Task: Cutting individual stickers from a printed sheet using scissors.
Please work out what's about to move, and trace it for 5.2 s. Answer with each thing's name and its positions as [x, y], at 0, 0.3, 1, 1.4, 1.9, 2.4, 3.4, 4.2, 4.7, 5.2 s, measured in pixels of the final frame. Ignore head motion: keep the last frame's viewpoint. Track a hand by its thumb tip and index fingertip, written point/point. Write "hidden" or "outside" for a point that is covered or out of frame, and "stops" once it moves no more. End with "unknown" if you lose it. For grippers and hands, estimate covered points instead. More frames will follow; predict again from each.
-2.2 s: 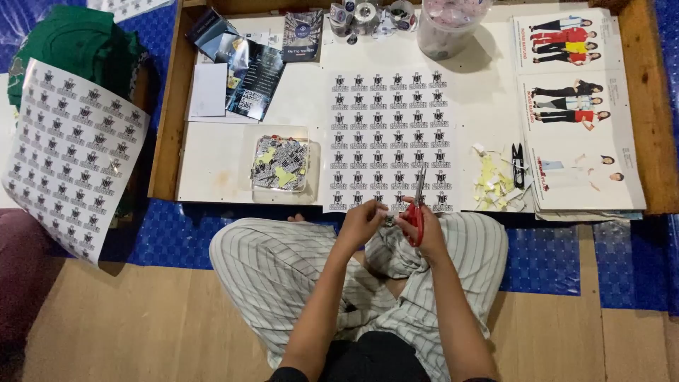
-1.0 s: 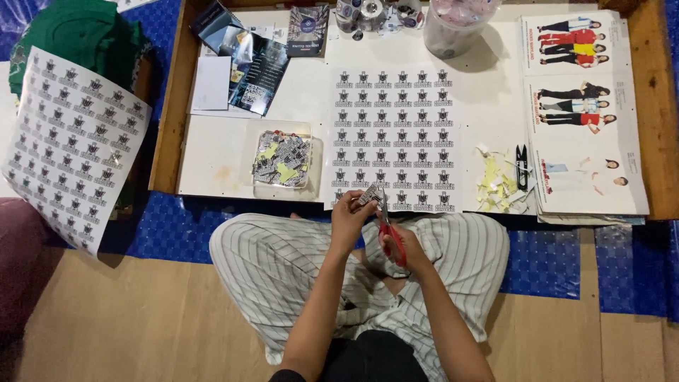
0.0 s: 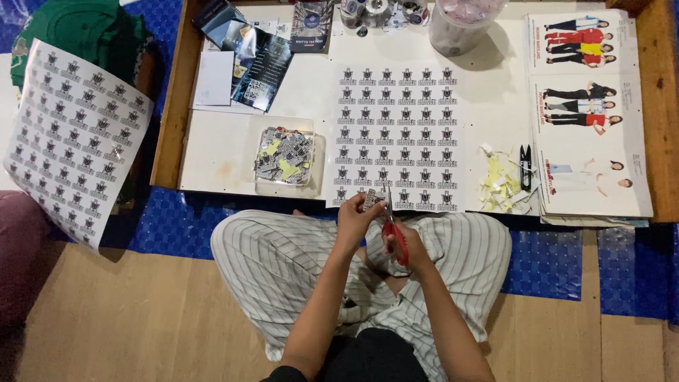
left hand: [383, 205]/[377, 202] [380, 206]/[374, 205] [376, 199]/[366, 205] [380, 200]/[376, 189] [382, 201]/[374, 188] [381, 201]/[374, 187] [385, 202]/[375, 179] [384, 203]/[377, 186] [383, 204]/[375, 187] [368, 198]/[362, 183]

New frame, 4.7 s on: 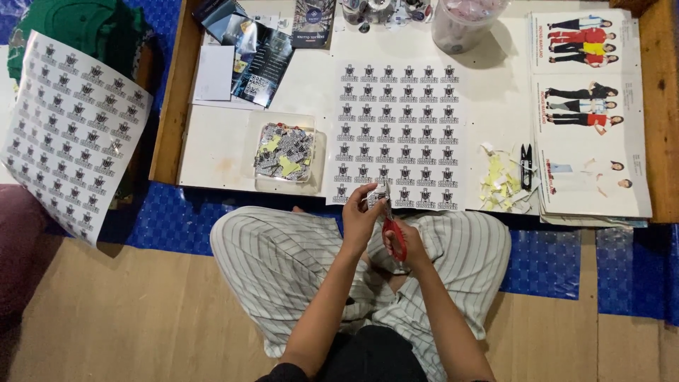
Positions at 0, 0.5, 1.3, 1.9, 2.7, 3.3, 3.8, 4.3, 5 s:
red-handled scissors: [390, 223] [389, 221] [474, 201] [412, 219] [422, 220] [424, 235] [434, 226] [476, 201] [497, 187]
small black-and-white logo sticker: [377, 196] [366, 193] [348, 191] [365, 195] [369, 189] [353, 192] stops
left hand: [383, 202]/[376, 185] [369, 196]/[363, 181] [362, 192]/[348, 180] [372, 206]/[362, 182] [369, 201]/[369, 177] [351, 200]/[352, 179] stops
right hand: [383, 227]/[388, 238] [379, 231]/[377, 230] [472, 186]/[450, 199] [408, 205]/[398, 218] [421, 206]/[409, 213] [420, 220]/[411, 229] [432, 213]/[423, 218] [465, 197]/[481, 187] [485, 185]/[503, 168]

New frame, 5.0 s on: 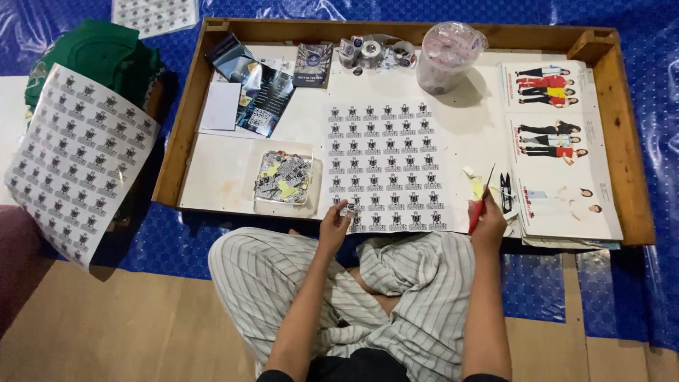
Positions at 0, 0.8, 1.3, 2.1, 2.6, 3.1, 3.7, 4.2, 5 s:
red-handled scissors: [480, 204] [408, 228] [406, 229] [406, 232] [409, 231] [388, 243] stops
small black-and-white logo sticker: [348, 211] [381, 223] [387, 230] [378, 228] [370, 225] [373, 212] stops
left hand: [349, 216]/[346, 200] [376, 230]/[381, 215] [387, 238]/[393, 223] [380, 228]/[384, 217] [377, 226]/[380, 217] [371, 219]/[367, 207] [375, 222]/[371, 207] stops
right hand: [469, 202]/[484, 186] [389, 232]/[401, 213] [391, 235]/[401, 216] [390, 237]/[399, 220] [394, 235]/[402, 219] [374, 249]/[373, 245] [372, 251]/[376, 257] stops

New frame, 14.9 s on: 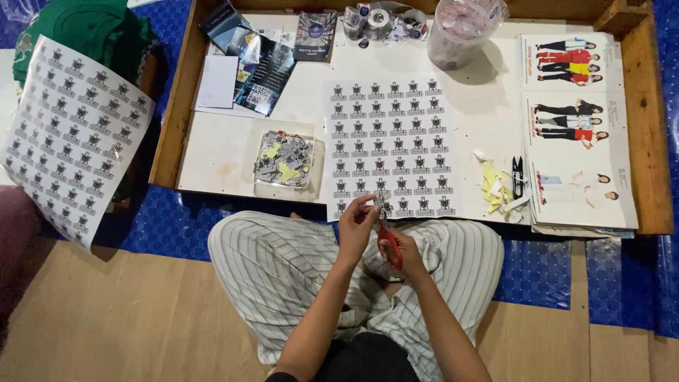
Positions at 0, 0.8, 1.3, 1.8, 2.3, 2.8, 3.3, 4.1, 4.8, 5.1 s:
red-handled scissors: [386, 233] [387, 230] [404, 219] [399, 219] [398, 221] [394, 223] [385, 226] [401, 225] [520, 196] [516, 198]
small black-and-white logo sticker: [382, 204] [379, 201] [270, 172] hidden hidden hidden hidden hidden hidden hidden
left hand: [378, 209]/[375, 196] [377, 205]/[375, 193] [281, 173]/[259, 162] [356, 208]/[357, 192] [365, 220]/[367, 218] [371, 225]/[371, 222] [380, 229]/[377, 223] [363, 221]/[359, 210] [347, 220]/[348, 196] [342, 207]/[337, 189]
right hand: [374, 238]/[379, 247] [377, 233]/[378, 240] [395, 220]/[398, 207] [389, 221]/[393, 207] [388, 222]/[392, 208] [382, 228]/[386, 213] [375, 237]/[385, 213] [388, 226]/[399, 206] [497, 189]/[517, 185] [504, 189]/[520, 183]

